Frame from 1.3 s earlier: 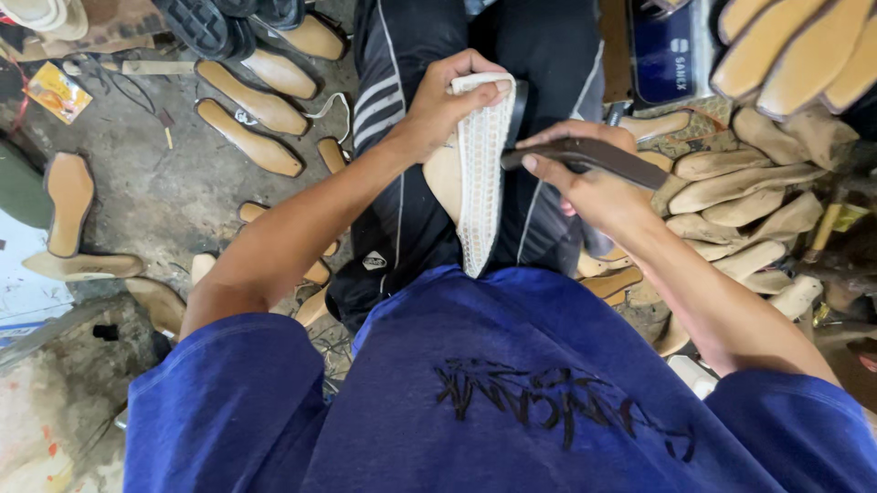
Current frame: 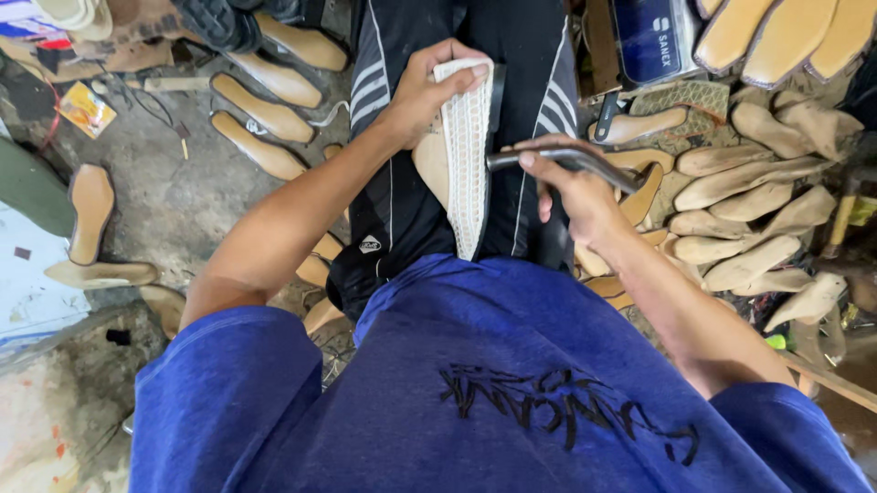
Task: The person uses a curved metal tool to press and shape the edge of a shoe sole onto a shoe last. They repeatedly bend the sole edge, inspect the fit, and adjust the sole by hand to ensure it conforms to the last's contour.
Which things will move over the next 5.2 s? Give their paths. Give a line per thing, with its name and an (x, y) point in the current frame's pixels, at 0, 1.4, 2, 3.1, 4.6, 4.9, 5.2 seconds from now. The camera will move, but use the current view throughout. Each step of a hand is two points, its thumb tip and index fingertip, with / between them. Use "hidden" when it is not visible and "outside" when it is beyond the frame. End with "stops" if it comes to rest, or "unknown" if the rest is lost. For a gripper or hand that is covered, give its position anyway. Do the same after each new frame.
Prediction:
curved metal hammer with black handle: (565, 162) (554, 210) (566, 120) (582, 62) (638, 130) (573, 176) (587, 239)
white woven shoe on wooden last: (459, 153) (456, 149) (461, 163) (461, 158) (471, 87) (454, 130) (465, 153)
left hand: (484, 69)/(491, 60) (477, 69)/(484, 59) (482, 101)/(484, 84) (477, 99)/(482, 87) (484, 108)/(463, 100) (437, 141)/(419, 110) (460, 172)/(480, 164)
right hand: (518, 160)/(512, 155) (513, 198)/(508, 189) (542, 105)/(537, 99) (533, 69)/(530, 67) (574, 146)/(570, 119) (566, 167)/(543, 151) (568, 222)/(546, 214)

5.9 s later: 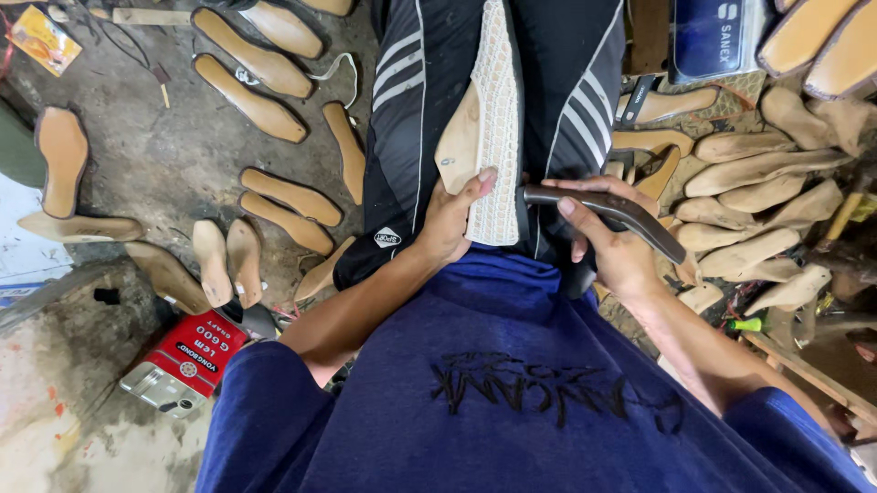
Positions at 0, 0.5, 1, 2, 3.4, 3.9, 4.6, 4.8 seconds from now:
curved metal hammer with black handle: (600, 216) (598, 178) (617, 100) (657, 53) (685, 49) (721, 68) (565, 262) (558, 258)
white woven shoe on wooden last: (486, 134) (489, 139) (493, 150) (492, 129) outside outside (501, 5) (524, 23)
left hand: (487, 180)/(500, 162) (493, 193)/(489, 169) (497, 199)/(496, 178) (495, 169)/(494, 137) outside outside outside outside
right hand: (563, 203)/(561, 192) (567, 171)/(562, 163) (567, 107)/(568, 98) (616, 22)/(607, 22) (580, 90)/(580, 103) (697, 96)/(660, 109) (612, 190)/(613, 193) (661, 136)/(665, 134)

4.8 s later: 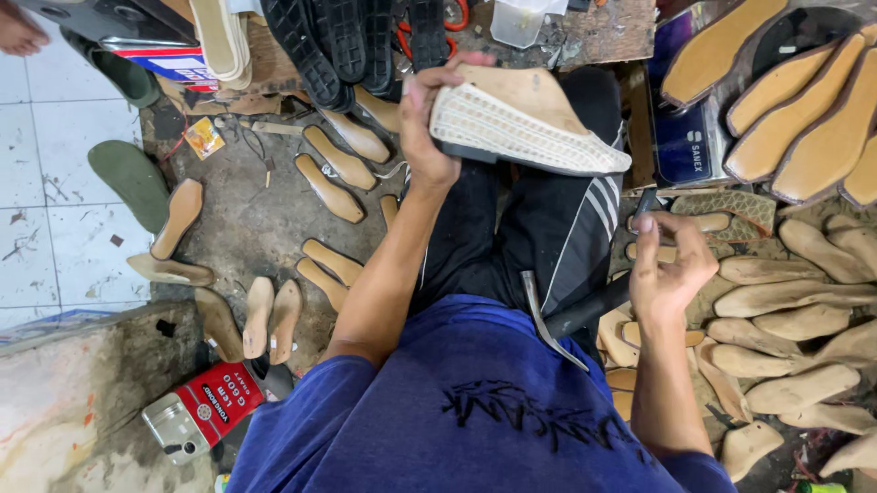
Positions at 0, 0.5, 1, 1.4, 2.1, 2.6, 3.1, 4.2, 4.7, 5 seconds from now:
white woven shoe on wooden last: (521, 126) (584, 154) (517, 145) (579, 123) (574, 123) (546, 148) (471, 136) hidden hidden hidden
left hand: (404, 89)/(458, 84) (588, 228)/(588, 88) (536, 191)/(515, 92) (427, 125)/(423, 88) (438, 133)/(419, 92) (404, 123)/(408, 79) (411, 115)/(375, 58) unknown
right hand: (640, 219)/(644, 218) (554, 171)/(590, 97) (504, 225)/(548, 117) (671, 150)/(671, 101) (690, 164)/(671, 103) (626, 222)/(616, 136) (494, 243)/(531, 152) (553, 161)/(559, 126) (549, 158)/(550, 130) (552, 159)/(551, 134)

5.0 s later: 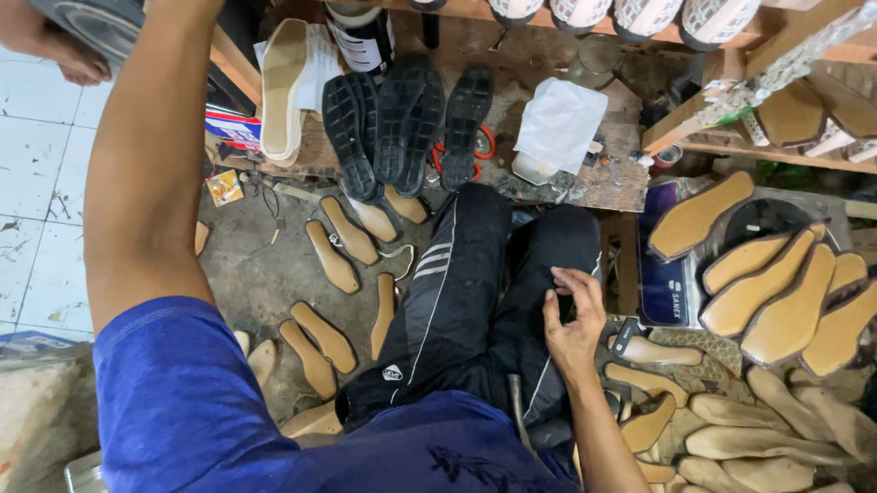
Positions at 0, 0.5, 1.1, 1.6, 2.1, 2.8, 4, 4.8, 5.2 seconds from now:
white woven shoe on wooden last: hidden (371, 146) (520, 297) (507, 306) (508, 296) (509, 293) (473, 257) (475, 239) (472, 235)
black rubber sole: (465, 126) (465, 126) (465, 126) (465, 126) (465, 126) (471, 120) (622, 281) (497, 286) (489, 278)
right hand: (553, 291)/(556, 270) (527, 284)/(530, 253) (512, 319)/(541, 261) (564, 312)/(575, 279) (552, 296)/(555, 282) (557, 292)/(560, 280) (664, 249)/(621, 240) (519, 275)/(526, 266) (513, 273)/(519, 263)

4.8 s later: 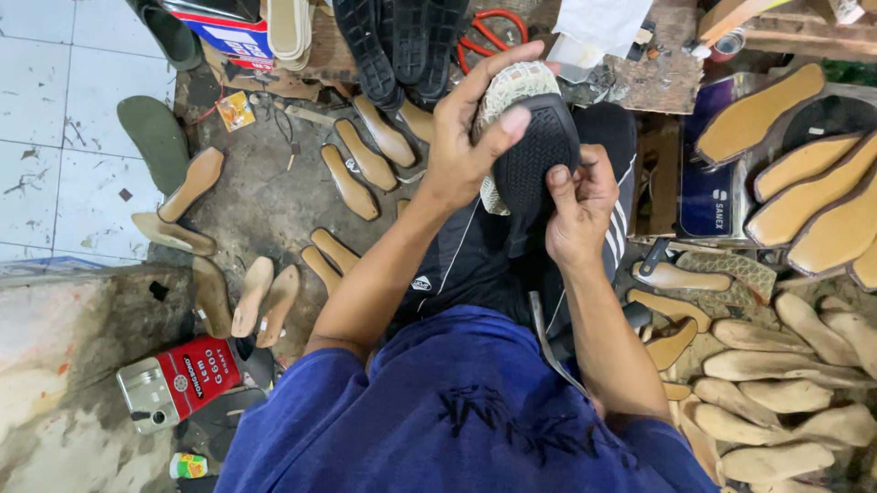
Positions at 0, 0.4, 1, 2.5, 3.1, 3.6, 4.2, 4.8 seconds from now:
white woven shoe on wooden last: (510, 116) (505, 116) (505, 118) (450, 125) (443, 118) (450, 126) (451, 131) (450, 116)
black rubber sole: (534, 164) (527, 158) (526, 156) (462, 157) (452, 143) (473, 113) (474, 116) (458, 125)
left hand: (520, 117)/(532, 55) (534, 116)/(531, 63) (528, 104)/(530, 66) (429, 84)/(441, 61) (412, 66)/(423, 40) (427, 22)/(435, 23) (442, 38)/(443, 40) (428, 50)/(431, 42)
right hand: (554, 168)/(561, 159) (548, 165)/(554, 156) (544, 160)/(551, 155) (484, 173)/(495, 201) (476, 169)/(500, 195) (489, 118)/(519, 150) (487, 119)/(513, 154) (478, 138)/(508, 171)

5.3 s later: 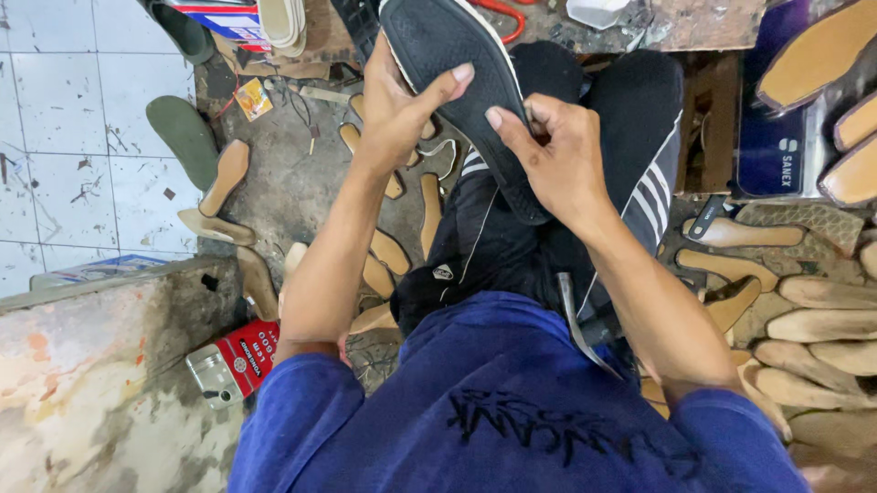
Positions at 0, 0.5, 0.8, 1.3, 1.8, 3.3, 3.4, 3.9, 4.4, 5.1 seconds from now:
white woven shoe on wooden last: (459, 89) (457, 81) (518, 90) (581, 189) (583, 183) (569, 228) (577, 227) (641, 147) (597, 131) (557, 122)
black rubber sole: (466, 96) (466, 89) (507, 107) (600, 229) (573, 233) (562, 265) (567, 267) (620, 203) (587, 180) (536, 156)
left hand: (462, 73)/(438, 21) (480, 98)/(424, 17) (513, 103)/(464, 49) (523, 283)/(510, 241) (567, 221)/(563, 183) (594, 233)/(599, 167) (602, 231)/(608, 164) (653, 225)/(695, 144) (599, 189)/(621, 133) (525, 156)/(517, 110)
right hand: (494, 111)/(531, 142) (491, 110)/(529, 140) (582, 170)/(590, 142) (614, 224)/(698, 175) (581, 239)/(624, 200) (572, 271)/(643, 163) (576, 270)/(661, 166) (638, 199)/(684, 188) (585, 182)/(645, 149) (555, 171)/(583, 145)

